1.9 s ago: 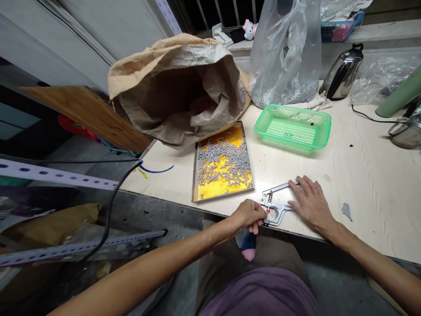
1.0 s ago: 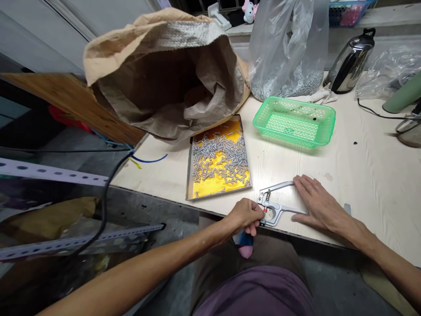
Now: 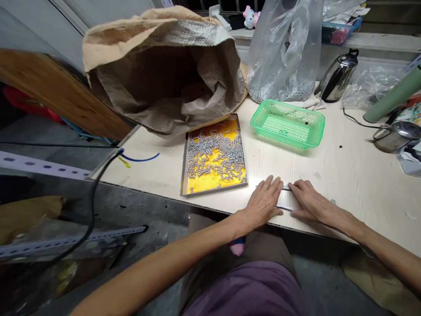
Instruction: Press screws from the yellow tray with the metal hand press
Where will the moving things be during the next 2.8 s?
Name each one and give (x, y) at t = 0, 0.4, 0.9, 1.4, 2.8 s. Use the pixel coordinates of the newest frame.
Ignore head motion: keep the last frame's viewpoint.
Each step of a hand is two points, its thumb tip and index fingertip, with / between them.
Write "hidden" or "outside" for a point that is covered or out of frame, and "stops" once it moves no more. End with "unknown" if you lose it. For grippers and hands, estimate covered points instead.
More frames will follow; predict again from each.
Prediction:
metal hand press: (282, 198) (281, 195) (271, 198) (270, 195) (260, 197)
pile of small silver screws: (216, 156) (216, 156) (216, 156) (216, 156) (206, 145)
left hand: (281, 211)/(284, 185) (284, 200)/(282, 197) (285, 234)/(285, 213) (243, 211)/(248, 204) (198, 158)/(198, 146)
right hand: (291, 208)/(285, 188) (290, 197)/(290, 200) (286, 187)/(282, 179) (253, 197)/(254, 201) (213, 149)/(214, 146)

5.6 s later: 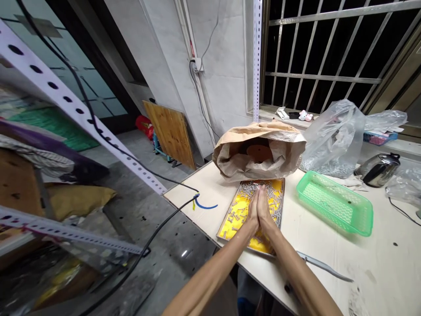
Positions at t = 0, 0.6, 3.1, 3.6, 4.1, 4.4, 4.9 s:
pile of small silver screws: (259, 198) (260, 212) (261, 213) (262, 218) stops
left hand: (258, 193)/(260, 186) (252, 188)/(254, 182) (244, 185)/(256, 183) (235, 193)/(242, 187) unknown
right hand: (261, 185)/(262, 183) (265, 182)/(261, 186) (263, 184)/(262, 183) (250, 196)/(253, 195) (259, 181)/(261, 188) (253, 201)/(252, 193) (252, 184)/(255, 186)

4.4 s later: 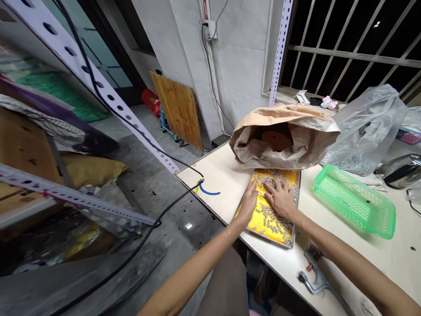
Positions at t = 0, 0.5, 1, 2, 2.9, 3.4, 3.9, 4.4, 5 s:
pile of small silver screws: (276, 206) (275, 206) (276, 198) (275, 197) (278, 199) (279, 198) (278, 197) (277, 194) (273, 203)
left hand: (256, 191)/(257, 178) (258, 192)/(260, 178) (242, 207)/(247, 186) (236, 191)/(233, 184) (240, 194)/(236, 185) stops
right hand: (267, 190)/(266, 182) (267, 173)/(269, 175) (255, 213)/(254, 200) (241, 207)/(244, 196) (262, 188)/(259, 184) (263, 183)/(265, 184) (252, 195)/(252, 194) (248, 197)/(251, 197) (272, 186)/(273, 183)

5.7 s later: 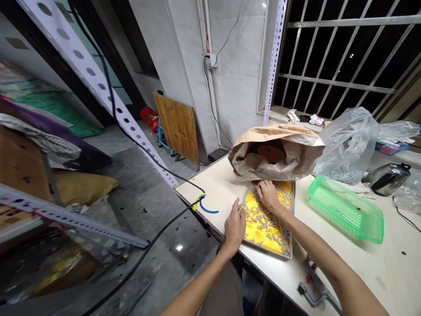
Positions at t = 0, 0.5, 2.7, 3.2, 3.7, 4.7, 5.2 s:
pile of small silver screws: (270, 215) (272, 215) hidden hidden (273, 212) (267, 210) (267, 207)
right hand: (257, 186)/(257, 187) (254, 196)/(256, 196) unknown

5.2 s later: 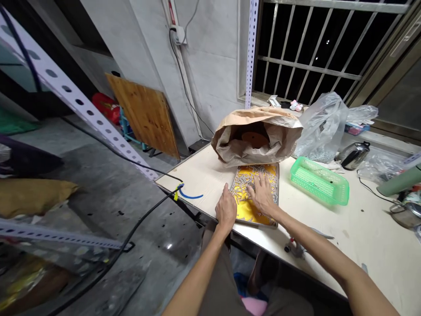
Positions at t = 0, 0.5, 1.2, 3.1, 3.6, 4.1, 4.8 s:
right hand: (249, 186)/(255, 177) (247, 194)/(260, 185) (240, 187)/(241, 184) unknown

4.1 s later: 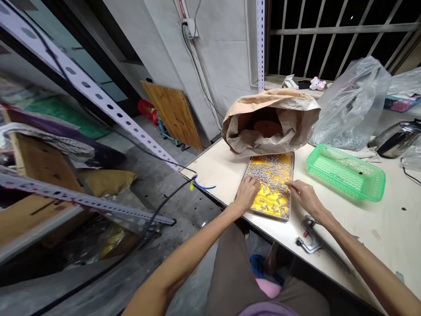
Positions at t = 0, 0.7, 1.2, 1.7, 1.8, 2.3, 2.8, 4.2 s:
single small silver screw: hidden hidden (274, 189) (270, 183) (268, 183) (270, 191) (263, 186) (301, 231)
left hand: (258, 187)/(259, 188) (266, 192)/(266, 196) (283, 196)/(276, 195) (274, 185)/(268, 188) (273, 185)/(268, 188) (277, 195)/(268, 202) (265, 186)/(260, 192) (303, 230)/(300, 237)
right hand: (289, 186)/(282, 185) (355, 239)/(344, 230) (276, 190)/(273, 190) (270, 182)/(269, 185) (270, 183)/(268, 185) (270, 190)/(270, 195) (267, 185)/(266, 186) (331, 253)/(330, 253)

